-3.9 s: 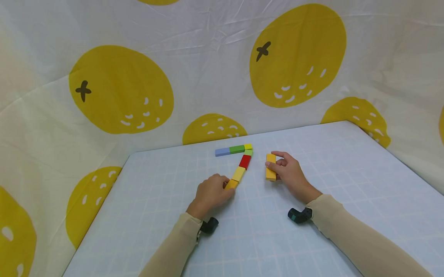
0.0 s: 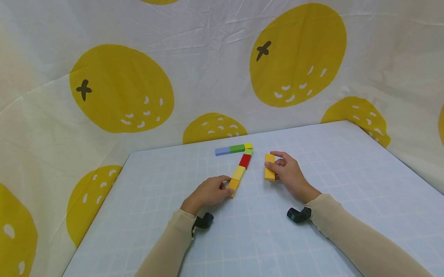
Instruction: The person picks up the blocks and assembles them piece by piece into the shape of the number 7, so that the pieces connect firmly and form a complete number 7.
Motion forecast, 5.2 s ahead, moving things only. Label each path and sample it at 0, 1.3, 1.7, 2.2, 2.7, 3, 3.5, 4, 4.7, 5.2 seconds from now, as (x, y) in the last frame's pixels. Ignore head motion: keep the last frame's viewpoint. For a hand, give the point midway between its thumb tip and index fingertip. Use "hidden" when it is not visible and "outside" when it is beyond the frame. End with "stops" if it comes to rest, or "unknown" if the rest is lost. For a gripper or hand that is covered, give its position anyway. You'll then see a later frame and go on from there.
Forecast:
long orange-yellow block: (269, 167) (269, 167) (268, 169) (265, 170) (252, 177) (243, 186) (229, 190) (222, 193) (223, 200) (222, 203)
right hand: (268, 158) (268, 158) (266, 159) (265, 161) (253, 169) (244, 177) (230, 181) (223, 185) (224, 192) (224, 194)

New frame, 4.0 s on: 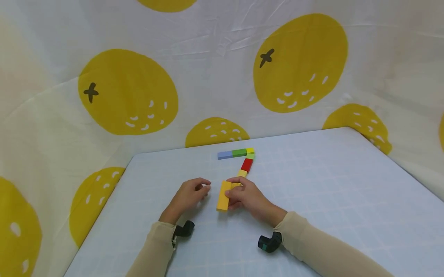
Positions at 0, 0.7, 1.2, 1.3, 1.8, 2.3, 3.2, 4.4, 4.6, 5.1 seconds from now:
long orange-yellow block: (224, 196) (225, 203) (224, 206) (224, 205) (224, 205) (222, 206) (220, 211) stops
right hand: (225, 188) (226, 195) (226, 197) (226, 197) (227, 196) (224, 198) (221, 201) (221, 205) stops

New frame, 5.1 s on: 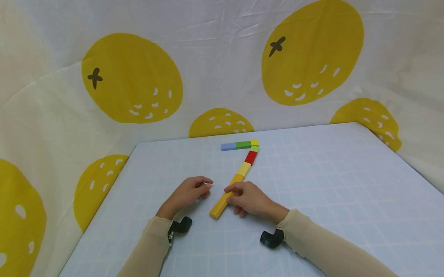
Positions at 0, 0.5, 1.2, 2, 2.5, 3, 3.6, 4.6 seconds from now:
left hand: (211, 187) (211, 187) (213, 189) (217, 191) (217, 191) (218, 192) (214, 189) unknown
right hand: (225, 199) (226, 199) (228, 198) (233, 196) (234, 195) (234, 194) (240, 191) unknown

